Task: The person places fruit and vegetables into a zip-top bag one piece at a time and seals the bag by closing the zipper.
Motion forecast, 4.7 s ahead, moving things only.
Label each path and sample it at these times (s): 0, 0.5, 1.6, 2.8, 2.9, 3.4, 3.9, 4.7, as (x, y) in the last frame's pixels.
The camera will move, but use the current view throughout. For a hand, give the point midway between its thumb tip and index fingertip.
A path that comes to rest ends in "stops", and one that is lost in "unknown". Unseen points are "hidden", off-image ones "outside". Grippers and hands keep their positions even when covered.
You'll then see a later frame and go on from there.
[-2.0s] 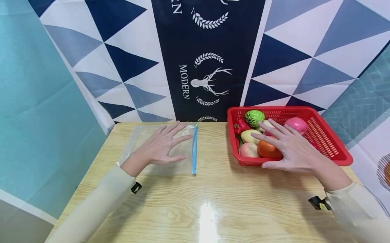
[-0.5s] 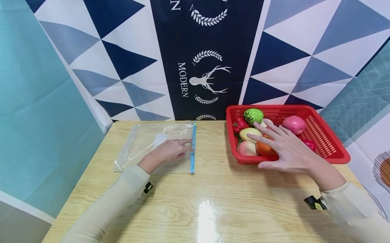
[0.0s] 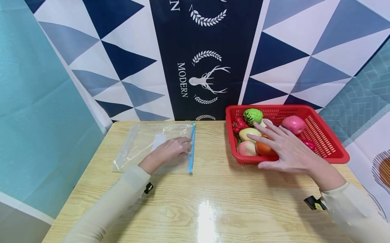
clear zip-top bag with blue zipper: (157, 148) (158, 147) (167, 143) (182, 147) (184, 147) (187, 150) (190, 151) (193, 152)
left hand: (194, 153) (193, 150) (195, 143) (204, 146) (205, 147) (206, 146) (202, 144) (198, 144)
right hand: (259, 152) (258, 149) (251, 146) (230, 150) (228, 151) (227, 150) (230, 151) (234, 150)

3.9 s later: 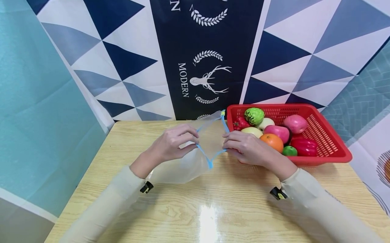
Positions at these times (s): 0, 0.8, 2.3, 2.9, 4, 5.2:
clear zip-top bag with blue zipper: (191, 151) (194, 152) (198, 152) (199, 149) stops
orange: (271, 144) (271, 144) (271, 144) (271, 144) (269, 137) (232, 140)
left hand: (203, 144) (199, 144) (199, 142) (205, 142) (209, 141) (214, 143)
right hand: (232, 150) (235, 150) (241, 149) (259, 146) (265, 139) (233, 143)

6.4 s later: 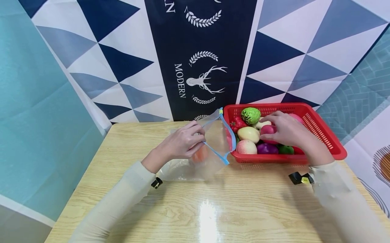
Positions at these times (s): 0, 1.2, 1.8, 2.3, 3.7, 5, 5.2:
pinkish-red apple: (271, 133) (270, 133) (260, 128) (244, 126) (202, 160) stops
right hand: (267, 130) (274, 133) (262, 129) (252, 130) (246, 132) (248, 147) (248, 149)

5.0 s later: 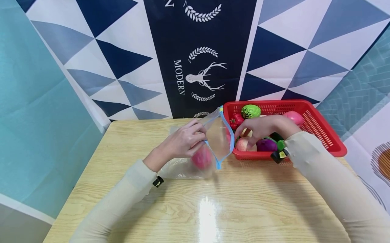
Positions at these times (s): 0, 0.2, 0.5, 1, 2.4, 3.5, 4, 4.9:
pale pink and cream peach: (246, 145) (245, 145) (245, 145) (247, 142) (231, 137) (212, 140) stops
right hand: (248, 144) (248, 147) (251, 149) (251, 147) (237, 139) (247, 121) (251, 111) (254, 115)

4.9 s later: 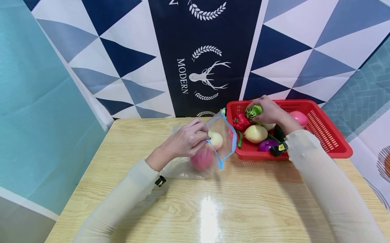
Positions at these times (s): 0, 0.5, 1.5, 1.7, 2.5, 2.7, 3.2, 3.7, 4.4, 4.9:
green custard apple with dark markings: (254, 113) (255, 112) (246, 121) (243, 120) (219, 147) stops
right hand: (258, 115) (260, 113) (250, 121) (247, 122) (230, 139) (234, 137) (250, 124) (254, 127) (256, 133) (257, 134)

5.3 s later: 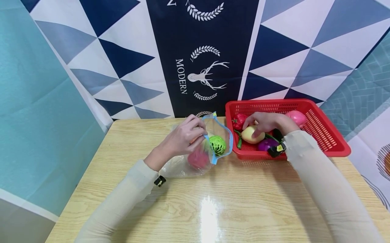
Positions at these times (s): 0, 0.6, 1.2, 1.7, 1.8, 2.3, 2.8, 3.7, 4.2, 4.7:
clear zip-top bag with blue zipper: (197, 147) (197, 147) (197, 147) (198, 147) (198, 147) (198, 148) (198, 148) (197, 147) (197, 146) (196, 134)
green custard apple with dark markings: (216, 145) (216, 145) (216, 145) (216, 145) (216, 145) (216, 145) (216, 145) (216, 145) (216, 144) (196, 141)
pale yellow pear: (253, 134) (253, 127) (243, 121) (231, 124) (228, 126) (220, 128) (218, 128) (200, 130) (200, 132) (182, 137)
left hand: (211, 136) (212, 136) (212, 136) (212, 136) (213, 136) (213, 136) (214, 137) (213, 136) (208, 132) (188, 113)
right hand: (255, 135) (255, 127) (247, 122) (235, 126) (231, 127) (223, 129) (227, 124) (232, 134) (232, 135) (222, 110)

